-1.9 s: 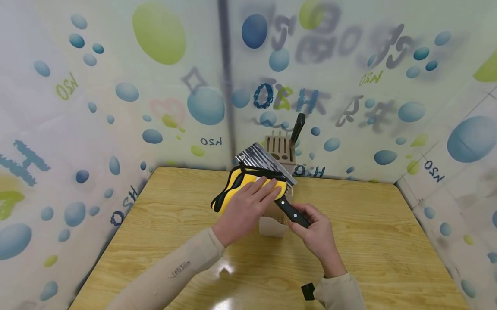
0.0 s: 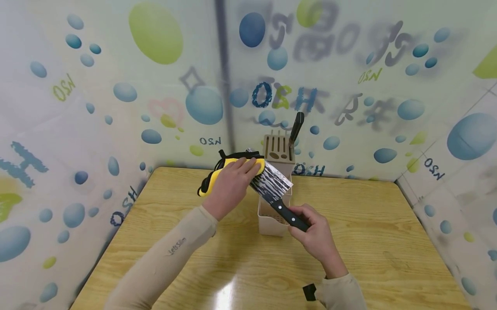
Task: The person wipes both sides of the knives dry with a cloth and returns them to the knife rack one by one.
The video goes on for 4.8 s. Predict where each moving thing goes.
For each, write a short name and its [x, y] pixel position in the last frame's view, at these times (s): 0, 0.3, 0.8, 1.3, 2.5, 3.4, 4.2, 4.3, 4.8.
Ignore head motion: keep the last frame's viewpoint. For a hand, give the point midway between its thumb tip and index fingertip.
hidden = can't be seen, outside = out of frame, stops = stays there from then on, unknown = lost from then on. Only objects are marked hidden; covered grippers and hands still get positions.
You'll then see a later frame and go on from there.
cleaver with striped blade and black handle: [270, 184] [273, 185] [275, 178] [269, 170] [274, 172] [275, 172] [272, 171] [271, 170] [286, 202]
yellow cloth with black trim: [229, 172] [235, 175] [242, 183] [249, 187] [257, 196] [262, 199] [265, 197] [265, 196] [262, 190]
left hand: [249, 170] [255, 176] [265, 187] [273, 194] [281, 201] [286, 207] [284, 204] [283, 202] [277, 195]

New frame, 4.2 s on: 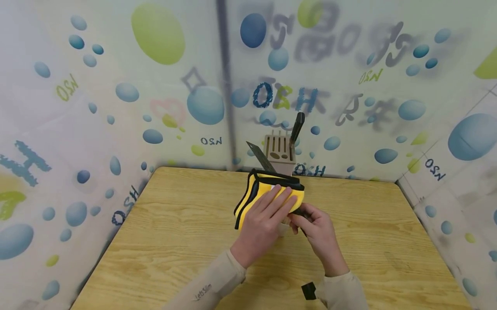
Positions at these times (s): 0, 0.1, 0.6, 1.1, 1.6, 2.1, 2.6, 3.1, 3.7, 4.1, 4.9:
cleaver with striped blade and black handle: [273, 171] [272, 170] [287, 201] [283, 198] [285, 201] [274, 168] [272, 170] [268, 166] [267, 163] [265, 162] [276, 188]
yellow cloth with black trim: [266, 196] [265, 196] [263, 189] [261, 185] [265, 190] [272, 196] [270, 197] [267, 194] [265, 192] [261, 189] [253, 180]
left hand: [285, 204] [284, 202] [277, 194] [271, 189] [273, 194] [279, 205] [278, 205] [275, 200] [272, 194] [268, 190] [254, 177]

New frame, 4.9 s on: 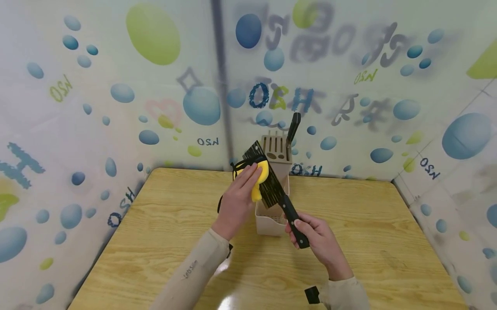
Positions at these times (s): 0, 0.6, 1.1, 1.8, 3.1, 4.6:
cleaver with striped blade and black handle: [273, 188] [270, 188] [271, 188] [272, 187] [273, 185] [290, 165]
yellow cloth with black trim: [249, 180] [243, 176] [238, 175] [225, 188] [218, 210] [217, 211]
left hand: [250, 177] [242, 170] [234, 169] [227, 183] [232, 205] [263, 187]
right hand: [285, 219] [283, 224] [285, 224] [287, 220] [293, 218] [304, 192]

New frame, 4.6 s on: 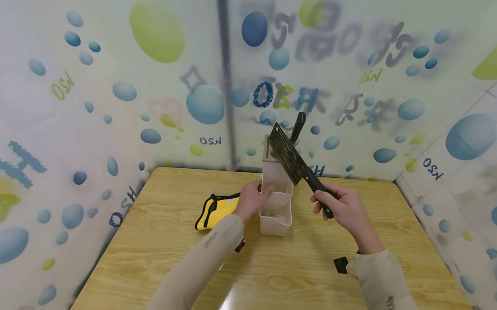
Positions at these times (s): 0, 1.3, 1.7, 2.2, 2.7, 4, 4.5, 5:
cleaver with striped blade and black handle: [295, 164] [298, 152] [295, 148] [290, 149] [288, 145] [282, 133] [279, 132] [276, 131]
right hand: [310, 192] [314, 169] [309, 163] [301, 157] [302, 149] [296, 118] [291, 114] [285, 112]

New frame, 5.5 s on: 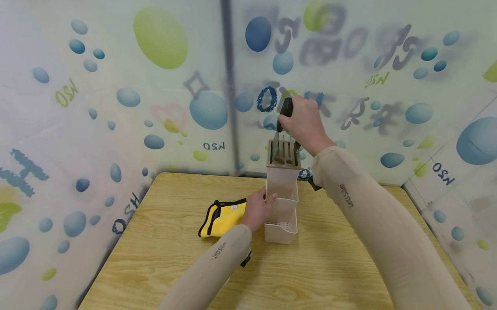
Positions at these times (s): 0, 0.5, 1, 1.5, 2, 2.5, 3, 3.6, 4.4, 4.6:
cleaver with striped blade and black handle: [278, 138] [276, 137] [275, 138] [274, 141] [273, 143] [272, 147] stops
right hand: [280, 114] [277, 114] [273, 118] [270, 124] [270, 124] [269, 131] [268, 133] [268, 138] [291, 159] [300, 164]

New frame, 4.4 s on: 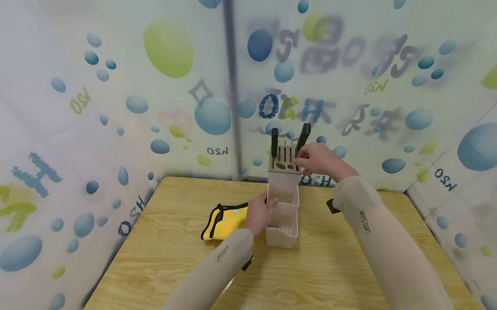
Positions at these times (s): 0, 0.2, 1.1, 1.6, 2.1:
left hand: [271, 195] [272, 197] [259, 189] [223, 180] unknown
right hand: [292, 164] [301, 168] [326, 183] [341, 184] unknown

